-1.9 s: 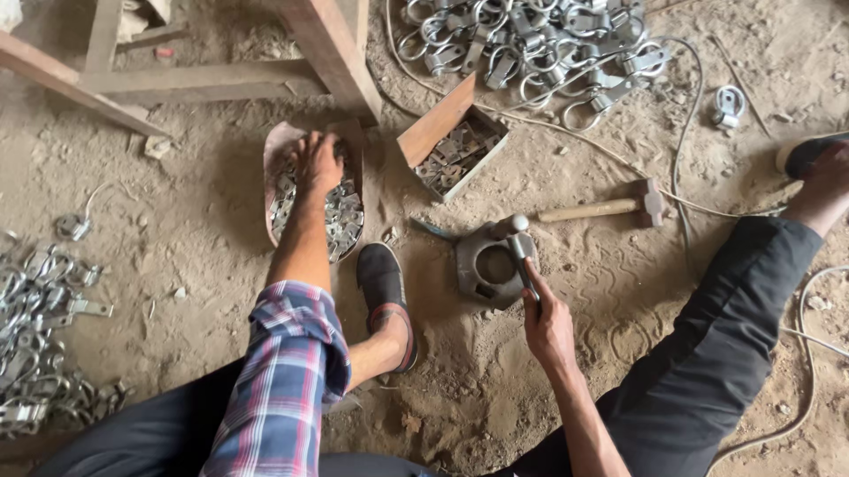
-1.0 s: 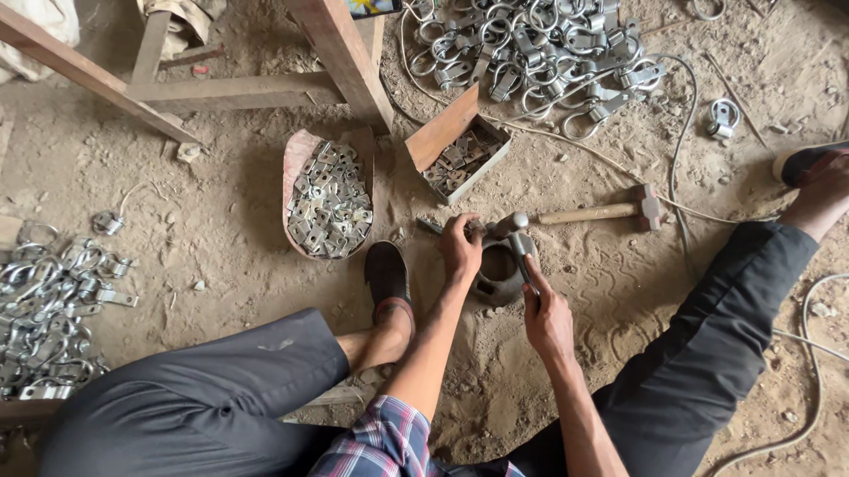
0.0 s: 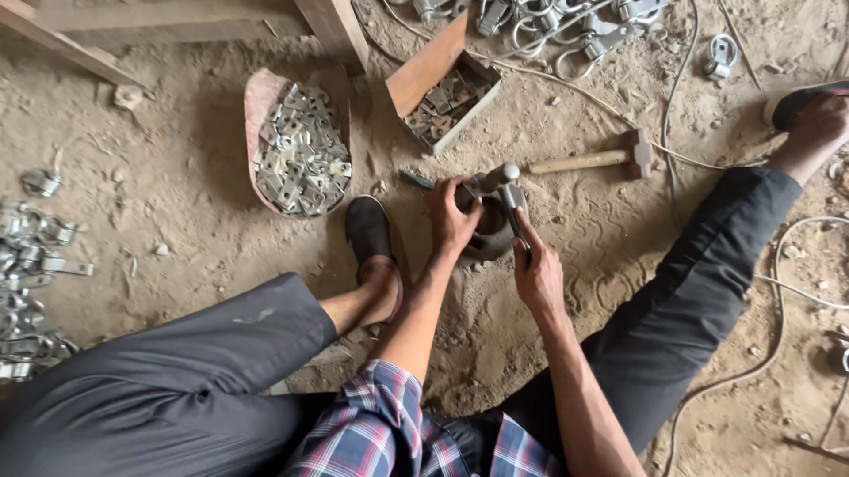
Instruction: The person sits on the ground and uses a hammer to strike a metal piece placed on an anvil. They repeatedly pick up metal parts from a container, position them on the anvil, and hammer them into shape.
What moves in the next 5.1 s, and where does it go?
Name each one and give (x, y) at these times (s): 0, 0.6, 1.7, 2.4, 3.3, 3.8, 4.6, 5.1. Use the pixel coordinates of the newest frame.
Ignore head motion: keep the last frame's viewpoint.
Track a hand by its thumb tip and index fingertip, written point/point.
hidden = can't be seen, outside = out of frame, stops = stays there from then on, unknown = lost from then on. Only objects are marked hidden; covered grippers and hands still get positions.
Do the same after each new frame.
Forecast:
ball-peen hammer: (513, 211) (498, 211) (503, 215) (508, 212) (508, 213) (512, 213) (504, 211) (496, 209)
right hand: (517, 238)/(522, 207) (508, 241)/(507, 209) (511, 247)/(511, 217) (511, 244)/(514, 214) (510, 243)/(512, 214) (514, 244)/(518, 217) (511, 242)/(512, 216) (503, 242)/(502, 211)

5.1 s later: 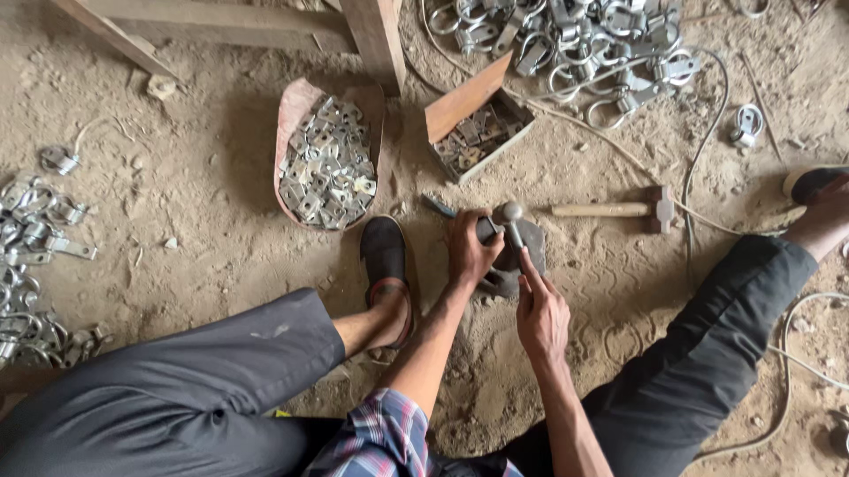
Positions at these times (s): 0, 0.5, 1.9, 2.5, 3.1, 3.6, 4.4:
ball-peen hammer: (520, 246) (532, 246) (520, 244) (517, 246) (528, 236) (526, 238) (541, 252)
right hand: (524, 280)/(527, 249) (534, 277)/(539, 248) (526, 275)/(531, 249) (521, 275)/(526, 245) (527, 267)/(534, 239) (527, 267)/(535, 238) (547, 284)/(553, 252)

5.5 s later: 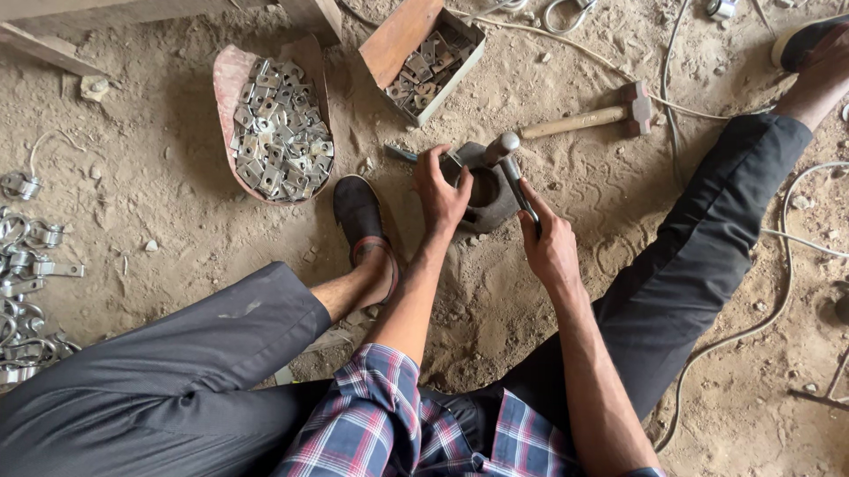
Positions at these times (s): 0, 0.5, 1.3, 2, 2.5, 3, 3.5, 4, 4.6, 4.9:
ball-peen hammer: (515, 179) (509, 182) (497, 173) (500, 170) (481, 180) (489, 180) (495, 183) (488, 184) (494, 179) (501, 174)
right hand: (522, 213)/(525, 180) (518, 213)/(520, 182) (504, 207)/(505, 176) (506, 204)/(510, 173) (491, 213)/(489, 181) (498, 210)/(494, 182) (502, 214)/(500, 187) (497, 214)/(494, 182) (501, 208)/(503, 180) (505, 206)/(508, 177)

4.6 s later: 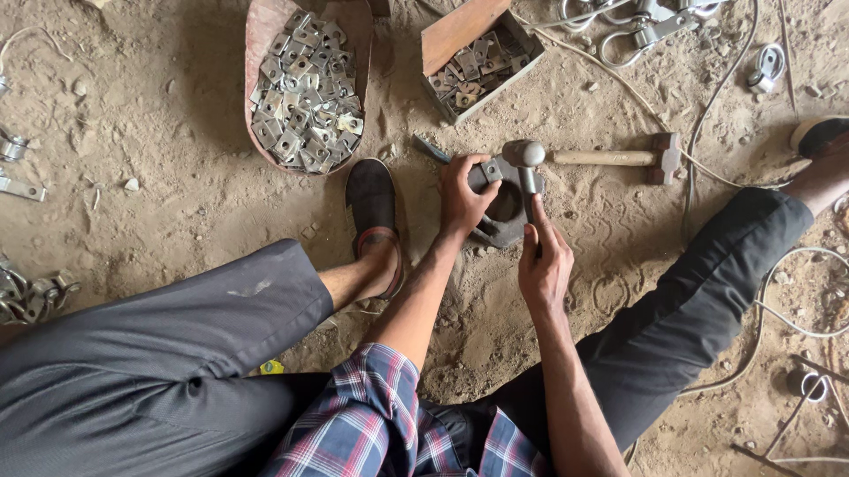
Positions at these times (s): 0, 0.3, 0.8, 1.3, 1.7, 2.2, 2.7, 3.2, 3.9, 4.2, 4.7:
small metal plate with hole: (490, 171) (489, 169) (486, 168) (497, 169) (498, 167) (492, 168) (494, 165) (484, 167) (435, 56) hidden hidden
left hand: (497, 183)/(486, 160) (496, 181)/(485, 159) (496, 180)/(483, 158) (503, 180)/(492, 155) (497, 178)/(485, 149) (497, 182)/(486, 155) (468, 176)/(466, 143) (476, 178)/(471, 147) (432, 73)/(382, 35) (331, 117)/(295, 89) (313, 92)/(296, 65)

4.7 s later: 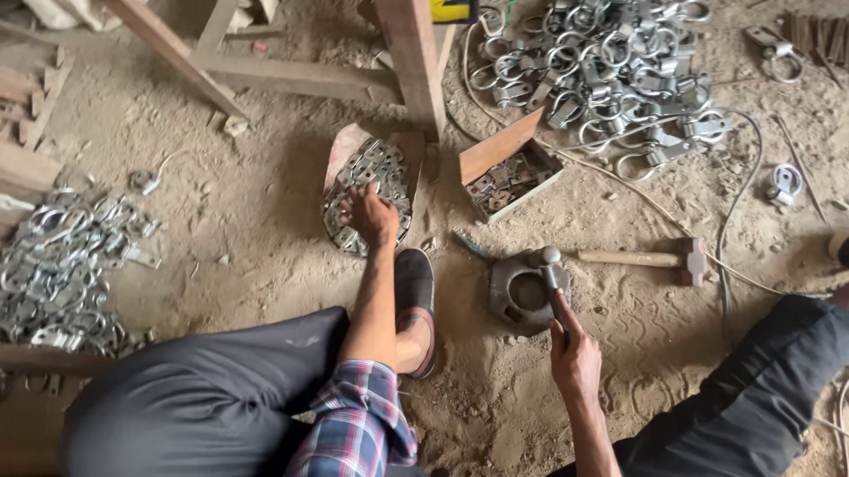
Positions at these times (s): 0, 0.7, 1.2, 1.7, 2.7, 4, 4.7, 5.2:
small metal plate with hole: hidden (424, 189) (510, 237) (509, 251) stops
left hand: (382, 200)/(372, 181) (417, 176)/(415, 174) (510, 239)/(511, 229) (515, 248)/(515, 242) (518, 265)/(505, 240) (521, 264)/(512, 245) stops
right hand: (552, 318)/(559, 288) (552, 315)/(562, 286) (557, 317)/(567, 287) (560, 316)/(570, 287) (556, 311)/(565, 278) stops

